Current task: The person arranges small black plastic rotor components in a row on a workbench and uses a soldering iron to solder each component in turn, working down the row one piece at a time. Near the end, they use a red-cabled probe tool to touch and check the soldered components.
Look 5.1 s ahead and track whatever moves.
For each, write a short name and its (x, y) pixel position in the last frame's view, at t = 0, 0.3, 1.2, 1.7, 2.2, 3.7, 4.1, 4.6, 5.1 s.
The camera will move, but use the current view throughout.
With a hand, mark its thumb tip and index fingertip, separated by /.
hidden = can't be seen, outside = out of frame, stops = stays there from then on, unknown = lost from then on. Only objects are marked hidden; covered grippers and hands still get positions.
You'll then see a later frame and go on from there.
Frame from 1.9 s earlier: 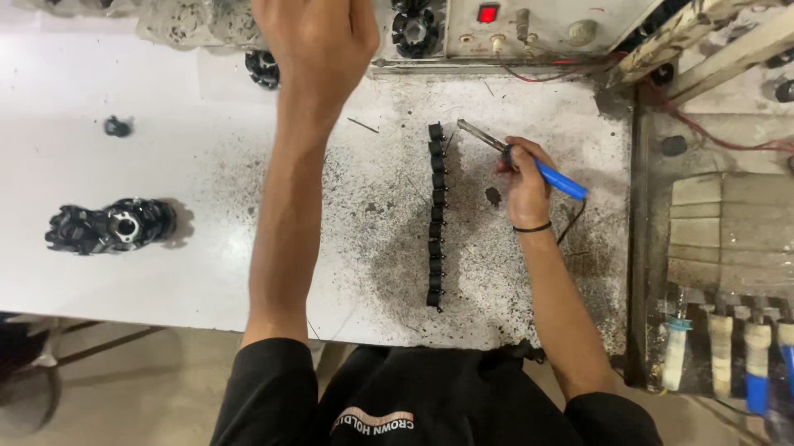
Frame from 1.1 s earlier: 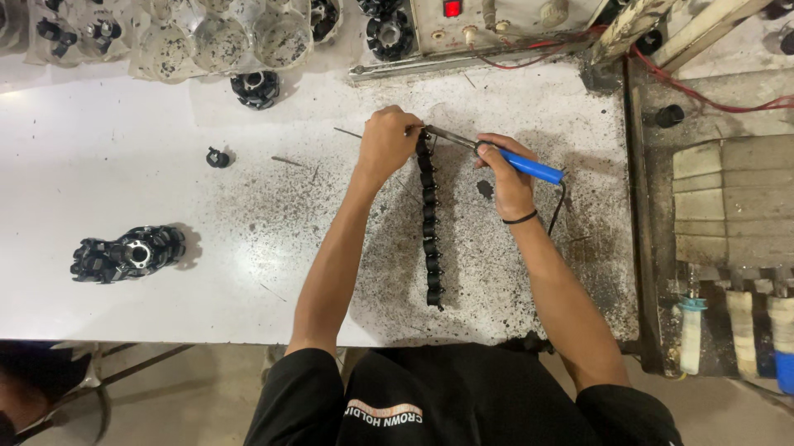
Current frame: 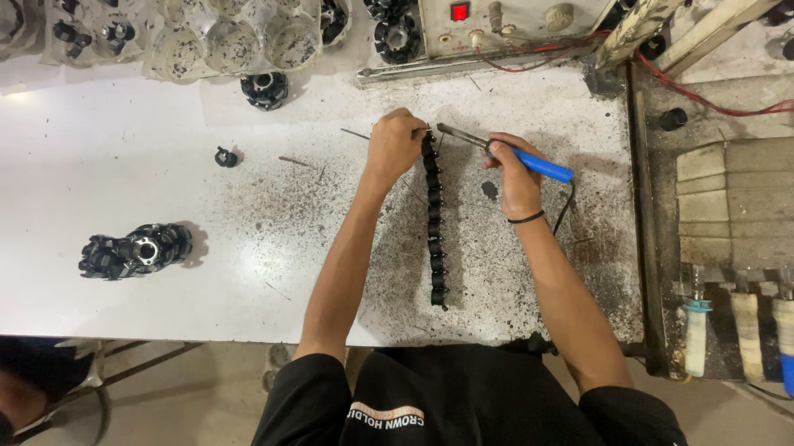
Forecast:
blue-handled soldering iron: (506, 152) (503, 154) (506, 169) (505, 167) (506, 169) (507, 165) (507, 166) (521, 179) (514, 188)
short piece of solder wire: (426, 128) (428, 131) (427, 146) (427, 145) (428, 146) (427, 143) (427, 144) (429, 153) (430, 162)
left hand: (421, 129)/(427, 126) (423, 130)/(427, 127) (421, 149)/(425, 144) (422, 148)/(425, 143) (421, 148)/(425, 142) (422, 148)/(425, 145) (422, 148)/(425, 144) (417, 156)/(418, 150) (426, 166)/(428, 161)
right hand: (495, 145)/(491, 136) (491, 146)/(487, 136) (494, 164)/(489, 153) (494, 161)/(489, 152) (495, 162)/(490, 154) (496, 162)/(491, 150) (495, 163)/(490, 151) (513, 173)/(510, 161) (503, 180)/(500, 170)

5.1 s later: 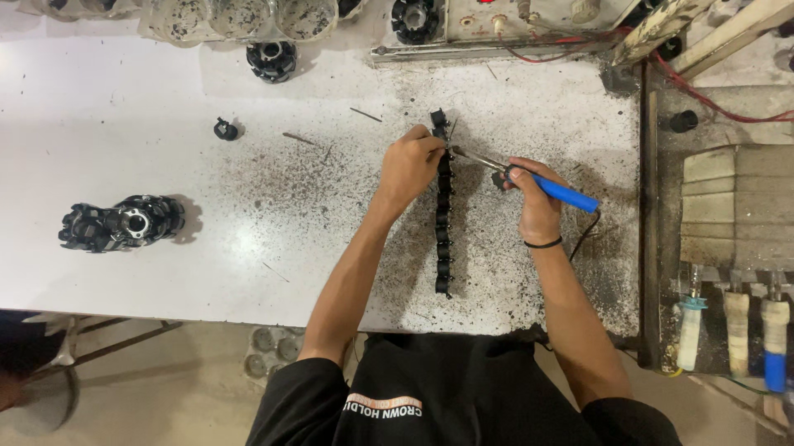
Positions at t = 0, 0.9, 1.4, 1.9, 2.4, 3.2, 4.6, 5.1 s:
blue-handled soldering iron: (526, 178) (525, 180) (524, 182) (528, 180) (530, 181) (529, 204) (529, 197) (530, 197)
short piece of solder wire: (444, 147) (447, 148) (446, 150) (443, 149) (445, 146) (448, 169) (449, 161) (447, 161)
left hand: (440, 151)/(442, 146) (440, 149)/(444, 143) (440, 152)/(443, 147) (438, 152)/(442, 147) (441, 149)/(441, 145) (441, 172)/(443, 167) stops
right hand: (516, 171)/(513, 160) (514, 174)/(509, 164) (515, 173)/(511, 164) (516, 173)/(512, 163) (525, 172)/(520, 164) (521, 196)/(517, 186) stops

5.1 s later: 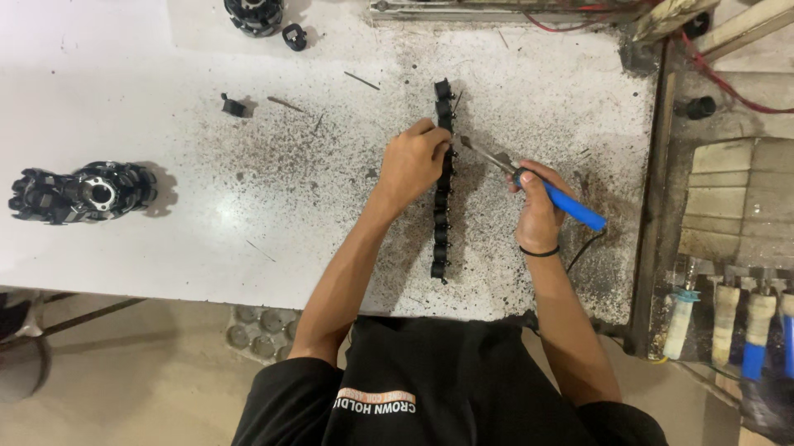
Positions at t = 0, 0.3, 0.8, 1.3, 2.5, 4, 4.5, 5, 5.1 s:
blue-handled soldering iron: (533, 182) (528, 182) (529, 212) (525, 215) (527, 215) (526, 239) stops
short piece of solder wire: (449, 139) (449, 138) (450, 149) (452, 161) (452, 161) (449, 183) stops
left hand: (443, 145)/(446, 140) (444, 138)/(445, 137) (419, 154)/(431, 142) (443, 167)/(449, 162) (445, 163)/(449, 159) (439, 189)/(445, 183) stops
right hand: (525, 175)/(522, 165) (524, 174)/(520, 161) (526, 208)/(523, 196) (521, 207)/(519, 196) (523, 208)/(522, 196) (522, 235)/(522, 222) (519, 235)/(516, 222) (525, 234)/(523, 222) (525, 233)/(523, 221)

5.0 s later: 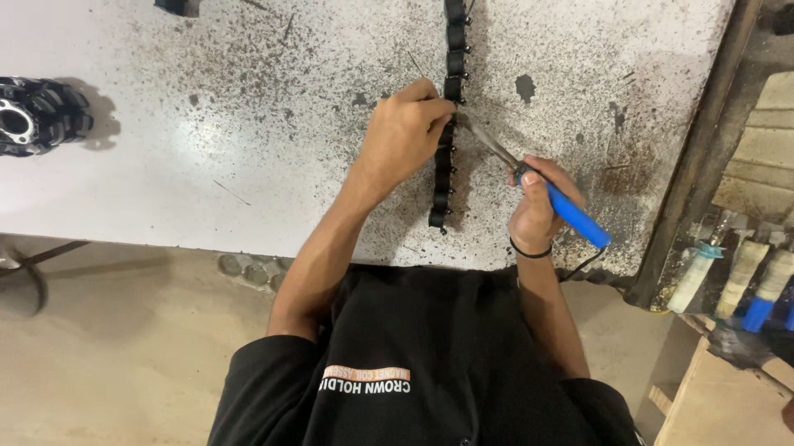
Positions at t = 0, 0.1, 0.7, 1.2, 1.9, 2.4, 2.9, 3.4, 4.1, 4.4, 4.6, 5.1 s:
blue-handled soldering iron: (535, 178) (540, 177) (567, 180) (558, 190) (529, 205) (533, 201) (540, 207) (540, 201) (558, 216) (538, 223) stops
short piece of solder wire: (455, 109) (456, 110) (434, 97) (441, 113) (449, 134) (454, 134) (452, 133) (453, 134) (450, 149) (449, 155) stops
left hand: (446, 113)/(452, 107) (446, 112)/(451, 107) (437, 101)/(437, 96) (392, 67)/(398, 64) (438, 142)/(445, 133) (445, 147)/(448, 136) (444, 139)/(448, 133) (443, 137)/(448, 133) (424, 151)/(424, 144) (438, 165)/(445, 155) (438, 168)/(444, 158) (437, 172)/(445, 159)
right hand: (537, 175)/(536, 160) (537, 173)/(536, 158) (568, 175)/(565, 160) (558, 187)/(555, 172) (529, 202)/(529, 185) (532, 197)/(530, 182) (530, 199)/(531, 184) (533, 197)/(534, 180) (556, 212)/(556, 195) (532, 221)/(533, 204) (529, 221)/(530, 204) (535, 214)/(532, 199)

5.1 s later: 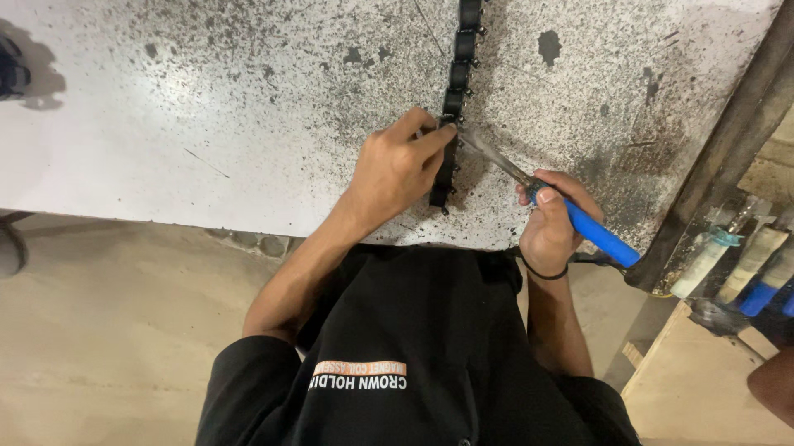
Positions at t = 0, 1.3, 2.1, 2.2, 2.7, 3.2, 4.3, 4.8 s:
blue-handled soldering iron: (548, 198) (568, 207) (541, 229) (548, 229) (534, 235) (535, 236) (529, 259) (522, 261)
short piece of solder wire: (455, 130) (447, 123) (453, 154) (453, 155) (453, 154) (451, 153) (443, 182) (443, 182)
left hand: (441, 145)/(451, 130) (437, 132)/(437, 125) (440, 164)/(446, 154) (440, 164)/(446, 154) (440, 172)/(448, 150) (439, 168)/(446, 152) (426, 194)/(439, 176) (430, 199)/(442, 182)
right hand: (546, 194)/(543, 177) (556, 199)/(559, 179) (536, 226)/(537, 205) (538, 225)/(540, 205) (525, 228)/(530, 209) (528, 231)/(532, 211) (521, 255)/(522, 235) (512, 255)/(512, 236)

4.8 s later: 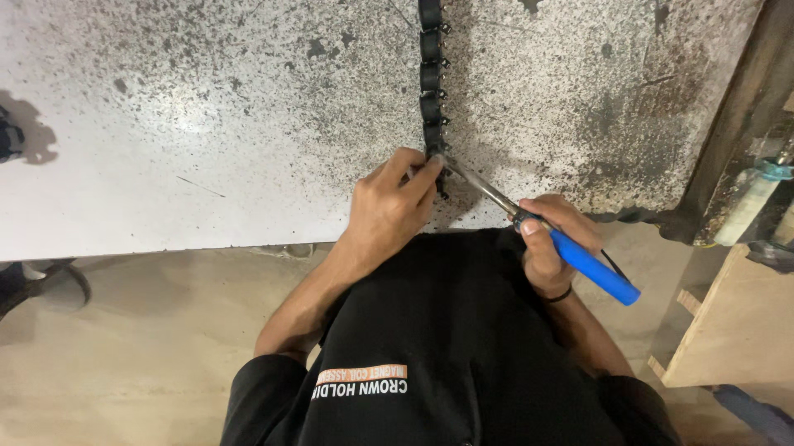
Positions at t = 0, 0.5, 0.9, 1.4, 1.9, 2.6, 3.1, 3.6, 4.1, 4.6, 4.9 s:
blue-handled soldering iron: (541, 229) (557, 232) (544, 236) (551, 247) (545, 239) (550, 239) (548, 242) (561, 228) (523, 254) (638, 230) (779, 279)
short piece of solder wire: (442, 160) (443, 159) (443, 158) (438, 186) (441, 184) (439, 184) (440, 183) (440, 166) (442, 160) (430, 169) (418, 177)
left hand: (432, 180)/(441, 160) (433, 175)/(436, 157) (433, 170)/(437, 156) (423, 200)/(431, 186) (432, 202)/(437, 182) (429, 198)/(435, 184) (431, 193)/(436, 181) (427, 176)/(434, 162) (432, 174)/(436, 160) (303, 308)/(266, 325) (377, 157)/(391, 159)
right hand: (529, 225)/(527, 204) (536, 226)/(538, 204) (534, 227)/(536, 206) (544, 244)/(541, 223) (542, 233)/(536, 215) (548, 235)/(540, 216) (545, 235)/(537, 216) (553, 225)/(548, 203) (510, 237)/(514, 218) (636, 227)/(641, 204) outside

